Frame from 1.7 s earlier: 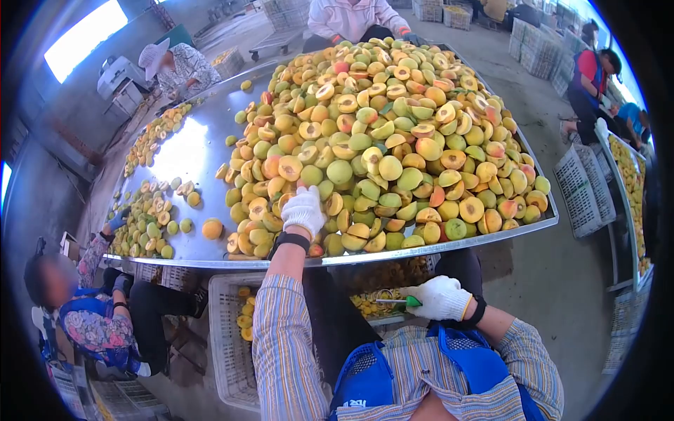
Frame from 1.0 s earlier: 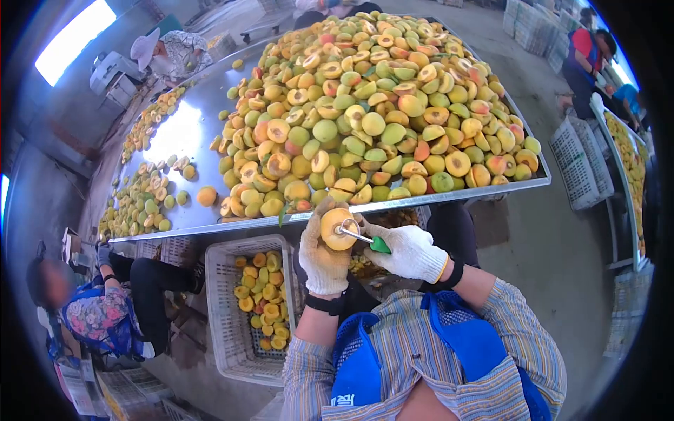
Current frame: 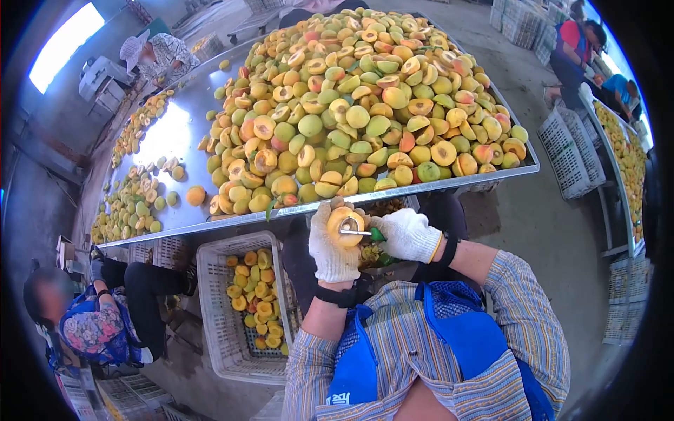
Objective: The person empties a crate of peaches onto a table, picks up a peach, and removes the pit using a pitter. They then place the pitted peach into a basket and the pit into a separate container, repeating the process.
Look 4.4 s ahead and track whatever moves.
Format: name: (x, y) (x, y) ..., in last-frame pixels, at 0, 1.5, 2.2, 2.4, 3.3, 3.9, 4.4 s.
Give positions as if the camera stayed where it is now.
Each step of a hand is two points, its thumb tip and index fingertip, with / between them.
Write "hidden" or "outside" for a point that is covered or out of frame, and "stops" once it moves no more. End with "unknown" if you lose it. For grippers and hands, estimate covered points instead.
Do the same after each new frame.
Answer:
green-handled pitter: (371, 234) (380, 236) (370, 241) (370, 217) (383, 186) (378, 221) (372, 234)
yellow peach half: hidden (263, 158) (267, 186) (300, 196) (350, 202) (333, 214) (349, 223)
left hand: (318, 206)/(339, 202) (263, 173)/(248, 156) (262, 183)/(261, 171) (274, 189)/(288, 178) (339, 205)/(342, 178) (294, 199)/(332, 187) (317, 204)/(344, 197)
right hand: (377, 247)/(373, 231) (388, 240)/(391, 238) (372, 249)/(365, 238) (359, 231)/(355, 217) (372, 208)/(368, 197) (370, 232)/(368, 207) (376, 245)/(372, 234)

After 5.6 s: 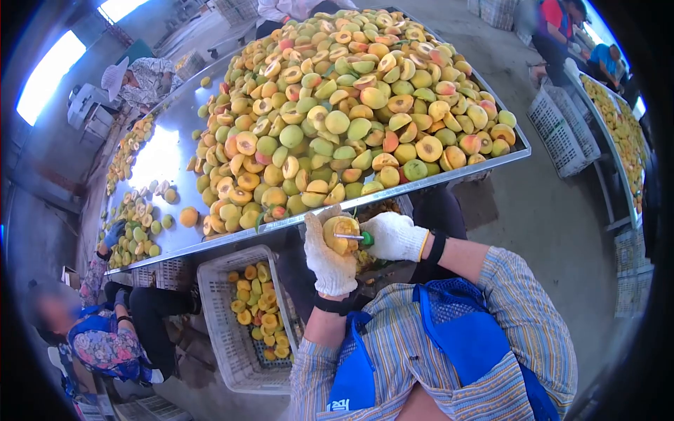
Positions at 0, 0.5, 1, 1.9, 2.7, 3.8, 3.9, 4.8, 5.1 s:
green-handled pitter: (361, 238) (366, 240) (364, 242) (357, 245) (349, 243) (372, 249) (370, 248) (340, 222) (339, 227)
yellow peach half: (340, 234) (350, 236) (356, 233) (359, 233) (343, 231) (234, 301) hidden hidden hidden
yellow peach half: (246, 143) (246, 143) (246, 143) (246, 143) (246, 143) (246, 143) (246, 143) (248, 185) (286, 212)
left hand: (305, 221)/(330, 209) (332, 208)/(356, 218) (347, 211)/(355, 208) (352, 205)/(355, 204) (321, 202)/(342, 203) (246, 297)/(238, 296) (237, 254)/(227, 247) (251, 185)/(247, 176) (250, 207)/(268, 192)
right hand: (369, 248)/(368, 243) (371, 249)/(371, 243) (364, 249)/(363, 246) (353, 252)/(356, 246) (348, 256)/(348, 250) (387, 257)/(390, 254) (397, 264)/(398, 260) (342, 237)/(333, 212) (337, 243)/(329, 210)

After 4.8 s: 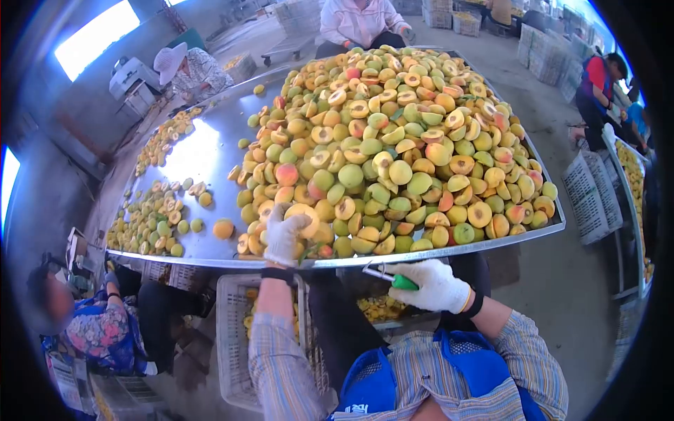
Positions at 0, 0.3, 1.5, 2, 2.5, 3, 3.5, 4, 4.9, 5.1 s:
green-handled pitter: (394, 279) (394, 285) (412, 290) (414, 308) (406, 314) (413, 317) (415, 298) (404, 302) (414, 302) (398, 293)
yellow peach half: (302, 220) (343, 260) (396, 290) (408, 304) (410, 306) (411, 306) hidden hidden hidden hidden
yellow peach half: hidden hidden hidden hidden hidden hidden hidden hidden (303, 228) (314, 250)
left hand: (306, 221)/(301, 209) (306, 248)/(327, 235) (362, 276)/(381, 260) (388, 288)/(396, 273) (396, 284)/(408, 276) (386, 278)/(411, 278) (276, 288)/(268, 285) (331, 234)/(320, 218) (297, 221)/(298, 215) (293, 248)/(311, 233)
right hand: (394, 294)/(388, 267) (389, 300)/(387, 267) (418, 299)/(413, 292) (416, 321)/(413, 312) (403, 324)/(406, 322) (410, 332)/(403, 321) (429, 298)/(430, 296) (412, 302)/(418, 299) (417, 312)/(416, 300) (396, 308)/(398, 293)

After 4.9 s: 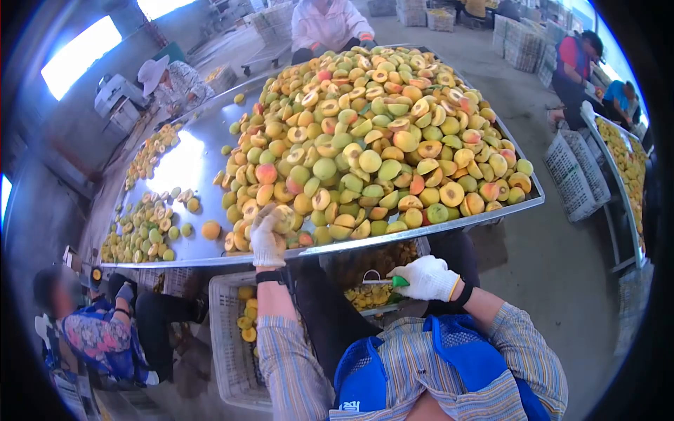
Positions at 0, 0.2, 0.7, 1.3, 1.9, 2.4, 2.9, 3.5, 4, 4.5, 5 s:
green-handled pitter: (393, 281) (375, 272) (373, 269) (379, 286) (376, 304) (397, 273) (388, 277) (393, 269) (381, 272) (385, 283) (387, 290)
yellow peach half: (282, 219) (291, 235) (349, 263) (365, 270) (364, 284) hidden hidden hidden hidden hidden hidden
yellow peach half: hidden hidden hidden hidden hidden hidden hidden (301, 203) (345, 258) (369, 270) (375, 270)
left hand: (276, 213)/(277, 207) (272, 234)/(287, 220) (314, 248)/(350, 243) (342, 253)/(364, 247) (347, 263)/(365, 267) (289, 227)/(280, 218) (313, 210)/(299, 197) (311, 201)/(299, 192) (313, 246)/(337, 233) (340, 254)/(364, 244) (352, 247)/(374, 249)
right hand: (396, 290)/(395, 279) (374, 286)/(375, 273) (374, 283)/(376, 266) (379, 295)/(388, 297) (378, 330)/(374, 329) (408, 277)/(410, 273) (396, 280)/(399, 276) (395, 278)/(392, 264) (376, 288)/(374, 263) (380, 296)/(385, 288) (381, 306)/(390, 304)

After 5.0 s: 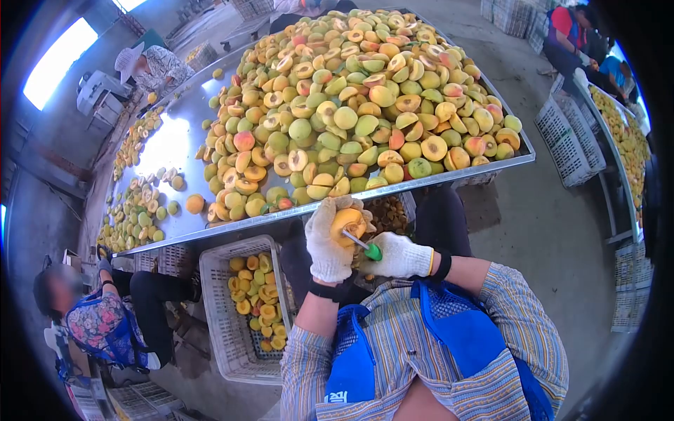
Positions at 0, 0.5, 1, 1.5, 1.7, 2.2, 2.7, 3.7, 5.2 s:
green-handled pitter: (368, 248) (364, 263) (386, 230) (381, 229) (378, 231) (350, 178) (349, 203) (342, 220) (354, 182)
yellow peach half: (349, 225) (346, 244) hidden hidden hidden hidden hidden hidden hidden
red-blushed whole peach: hidden hidden hidden (245, 138) (247, 159) (318, 202) (338, 230) (322, 239) (335, 198)
left hand: (322, 202)/(347, 203) (332, 216)/(357, 227) (249, 206)/(234, 201) (256, 137)/(242, 139) (246, 151)/(242, 151) (314, 216)/(310, 183) (353, 242)/(331, 217) (340, 260)/(309, 222) (207, 200)/(197, 198)
right hand: (362, 265)/(372, 263) (365, 289)/(359, 287) (396, 234)/(398, 231) (388, 232)/(382, 223) (383, 233)/(376, 224) (337, 207)/(338, 187) (340, 238)/(329, 208) (323, 247)/(314, 225) (336, 191)/(331, 184)

